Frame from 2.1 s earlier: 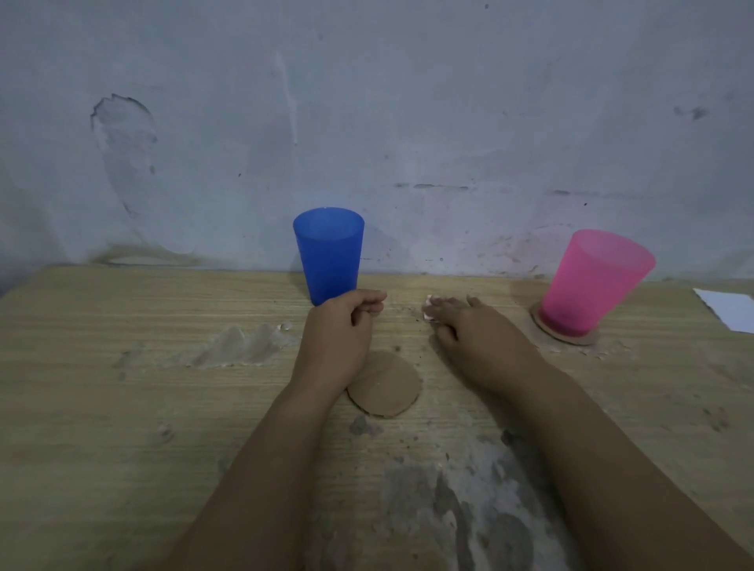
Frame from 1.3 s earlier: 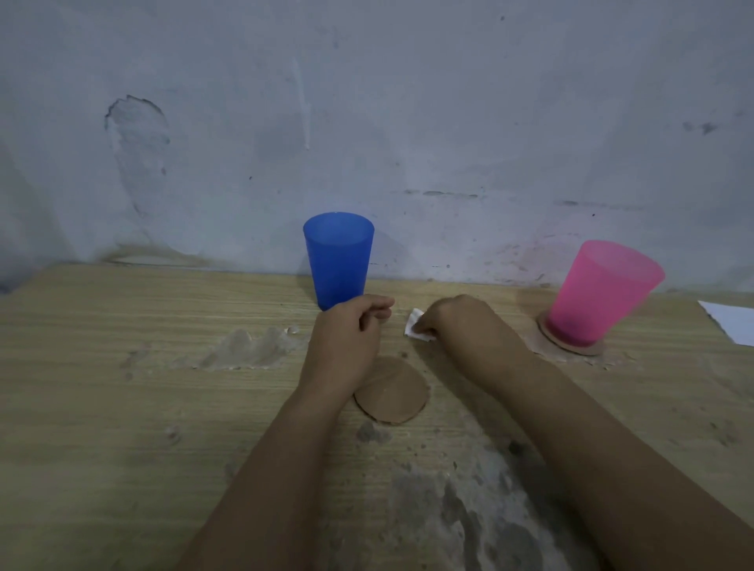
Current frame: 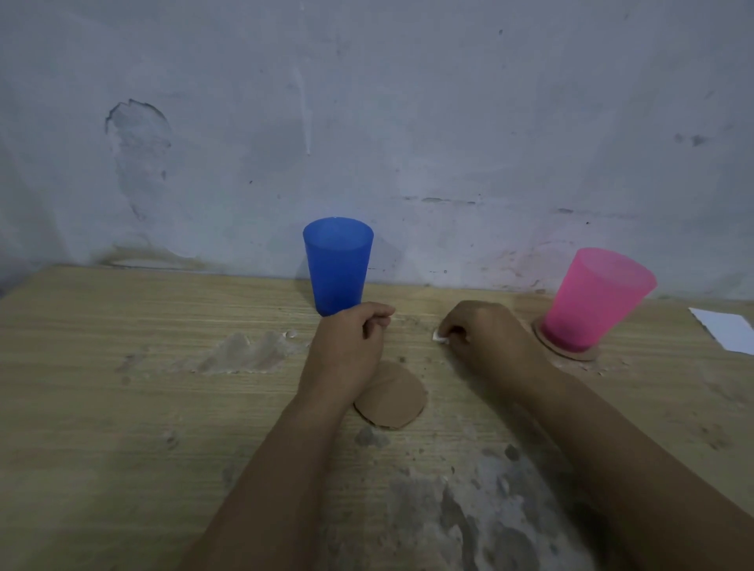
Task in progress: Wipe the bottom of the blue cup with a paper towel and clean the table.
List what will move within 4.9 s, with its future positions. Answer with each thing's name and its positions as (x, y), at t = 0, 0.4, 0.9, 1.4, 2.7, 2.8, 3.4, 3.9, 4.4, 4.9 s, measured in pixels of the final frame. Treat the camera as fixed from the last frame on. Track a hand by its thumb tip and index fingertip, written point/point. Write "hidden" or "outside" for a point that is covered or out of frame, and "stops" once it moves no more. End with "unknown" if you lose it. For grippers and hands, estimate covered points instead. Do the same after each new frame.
small crumpled white paper towel: (441, 337) (428, 307) (407, 325) (408, 330) (427, 331) (404, 334) (418, 336) (550, 315) hidden hidden
left hand: (372, 316)/(394, 300) (372, 317)/(393, 300) (392, 328)/(402, 310) (392, 329)/(396, 307) (390, 320)/(395, 306) (388, 318)/(397, 305) (380, 316)/(391, 293) (494, 327)/(536, 302) unknown
right hand: (451, 334)/(435, 336) (436, 308)/(427, 306) (410, 333)/(399, 332) (412, 337)/(400, 332) (435, 334)/(428, 329) (414, 328)/(410, 330) (423, 326)/(420, 326) (554, 333)/(543, 295) unknown

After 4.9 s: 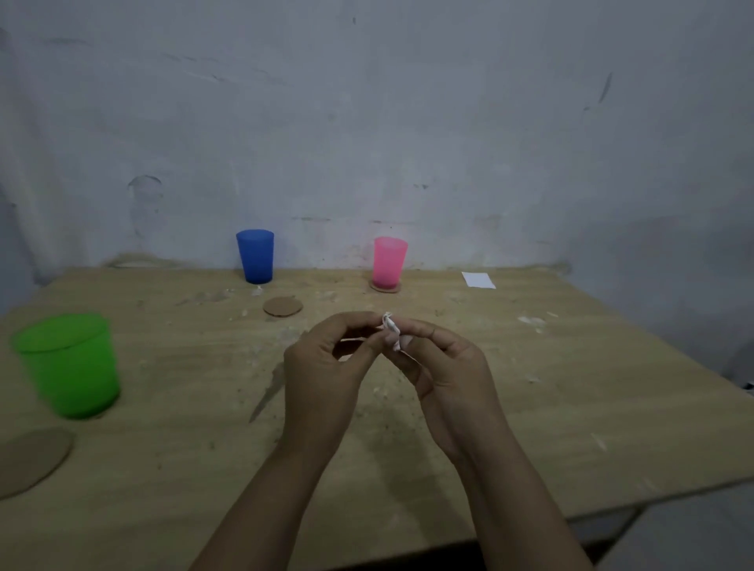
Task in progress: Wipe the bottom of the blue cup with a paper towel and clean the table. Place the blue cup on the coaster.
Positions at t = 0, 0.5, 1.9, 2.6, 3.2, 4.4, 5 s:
small crumpled white paper towel: (391, 330) (486, 435) hidden hidden hidden hidden hidden
left hand: (393, 332)/(391, 315) (483, 438)/(487, 433) outside outside (661, 489)/(675, 444) (297, 301)/(286, 283) (304, 297)/(279, 271)
right hand: (397, 339)/(387, 325) (496, 442)/(476, 425) outside outside (669, 474)/(653, 443) (312, 302)/(305, 288) (327, 297)/(318, 284)

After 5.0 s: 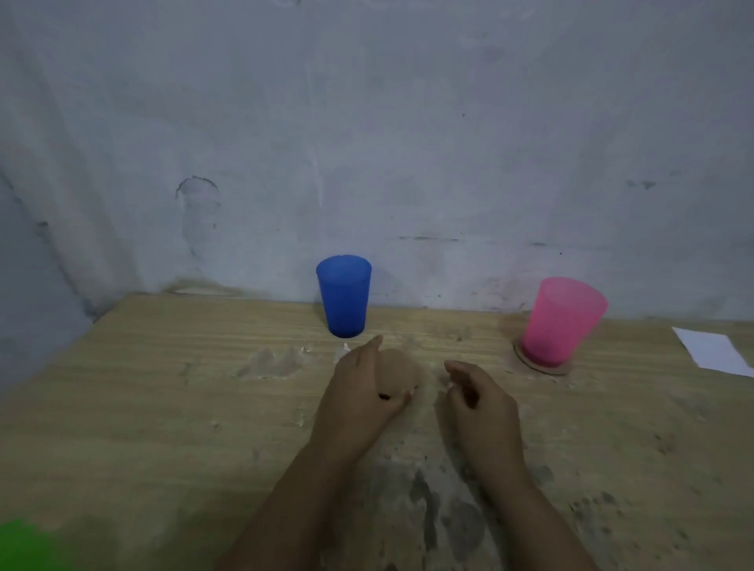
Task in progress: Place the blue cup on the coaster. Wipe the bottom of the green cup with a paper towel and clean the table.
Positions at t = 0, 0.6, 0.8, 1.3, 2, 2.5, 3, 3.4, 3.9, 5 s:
round cardboard coaster: (396, 373) (412, 354) stops
blue plastic cup: (344, 295) (344, 295) (344, 295) (359, 291) (426, 316) (420, 320) stops
square white paper towel: (713, 351) (713, 351) (713, 351) (713, 351) (713, 351) (713, 351) (713, 351) (713, 351) (708, 346) (649, 363)
left hand: (417, 381)/(379, 326) (423, 371)/(391, 339) (388, 367)/(364, 339) (364, 358)/(348, 329) (414, 367)/(378, 315) (415, 363)/(377, 314) (427, 387)/(414, 356) (622, 416)/(628, 396) (723, 368)/(725, 353) (664, 353)/(664, 350)
right hand: (455, 387)/(441, 359) (425, 331)/(427, 302) (366, 316)/(392, 276) (342, 301)/(370, 269) (408, 332)/(437, 295) (402, 344)/(429, 302) (481, 369)/(486, 331) (678, 397)/(661, 386) (753, 379)/(738, 357) (683, 362)/(681, 343)

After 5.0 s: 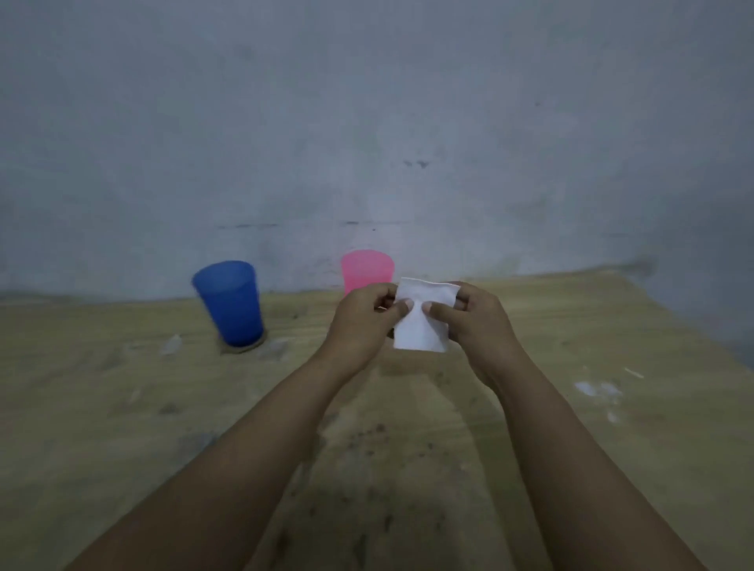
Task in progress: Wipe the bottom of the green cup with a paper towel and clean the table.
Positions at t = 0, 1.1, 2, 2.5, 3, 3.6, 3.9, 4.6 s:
square white paper towel: (423, 314) outside outside outside outside outside outside outside
left hand: (407, 302)/(412, 300) outside outside outside outside outside outside outside
right hand: (425, 308)/(423, 292) outside outside outside outside outside outside outside

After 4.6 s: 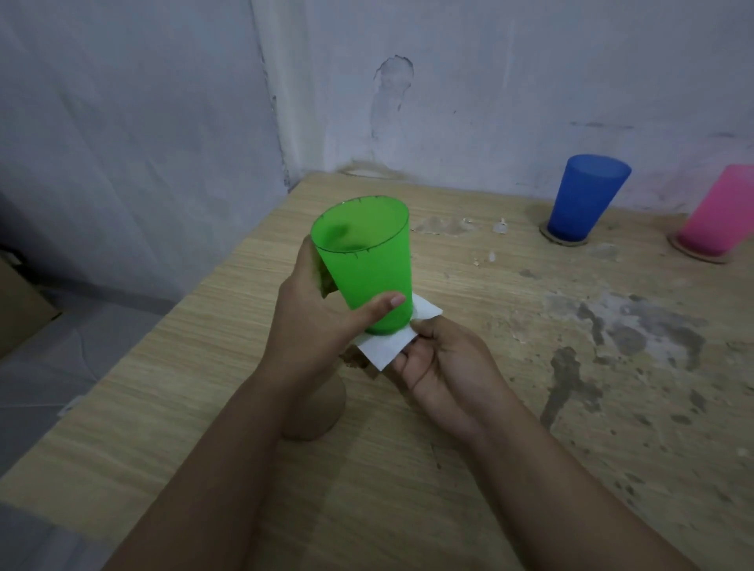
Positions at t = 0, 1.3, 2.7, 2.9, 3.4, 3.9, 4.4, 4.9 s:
square white paper towel: (395, 333) (388, 327) (406, 289) (408, 294) (407, 317) (384, 321) (385, 331) (360, 341)
green plastic cup: (369, 263) (347, 247) (329, 259) stops
left hand: (405, 298)/(358, 229) (390, 276)/(334, 218) (392, 284)/(371, 270) (380, 290)/(379, 291) (365, 294)/(377, 284) (389, 310)/(390, 291) (382, 327)/(385, 293) (347, 347)/(335, 328)
right hand: (404, 319)/(378, 293) (399, 330)/(376, 302) (425, 288)/(403, 272) (423, 287)/(404, 269) (436, 308)/(413, 298) (416, 337)/(380, 314) (405, 324)/(399, 306) (376, 338)/(366, 321)

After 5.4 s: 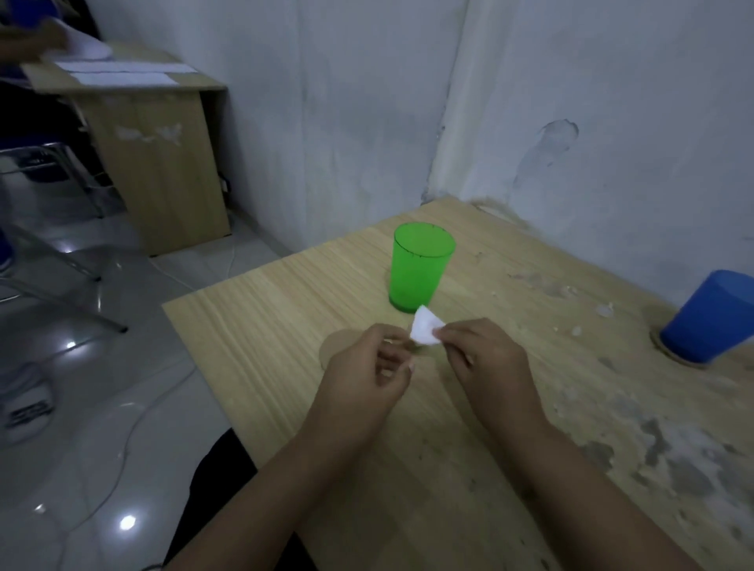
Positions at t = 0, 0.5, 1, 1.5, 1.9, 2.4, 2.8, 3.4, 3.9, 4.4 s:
square white paper towel: (428, 327) (410, 328) (408, 333) (408, 336) (408, 322) (397, 329) (402, 326) (410, 343) (418, 342) (418, 333)
left hand: (410, 363)/(410, 338) (439, 445)/(433, 386) (428, 446)/(421, 405) (424, 446)/(423, 408) (422, 442)/(423, 407) (421, 443)/(423, 406) (424, 440)/(422, 397) (424, 441)/(426, 391) (422, 439)/(423, 394) (424, 438)/(427, 388)
right hand: (451, 348)/(438, 337) (421, 335)/(411, 325) (419, 354)/(410, 348) (425, 354)/(417, 359) (419, 340)/(402, 326) (408, 346)/(401, 351) (411, 343)/(401, 339) (420, 358)/(409, 362) (427, 352)/(416, 351) (424, 353)/(412, 344)

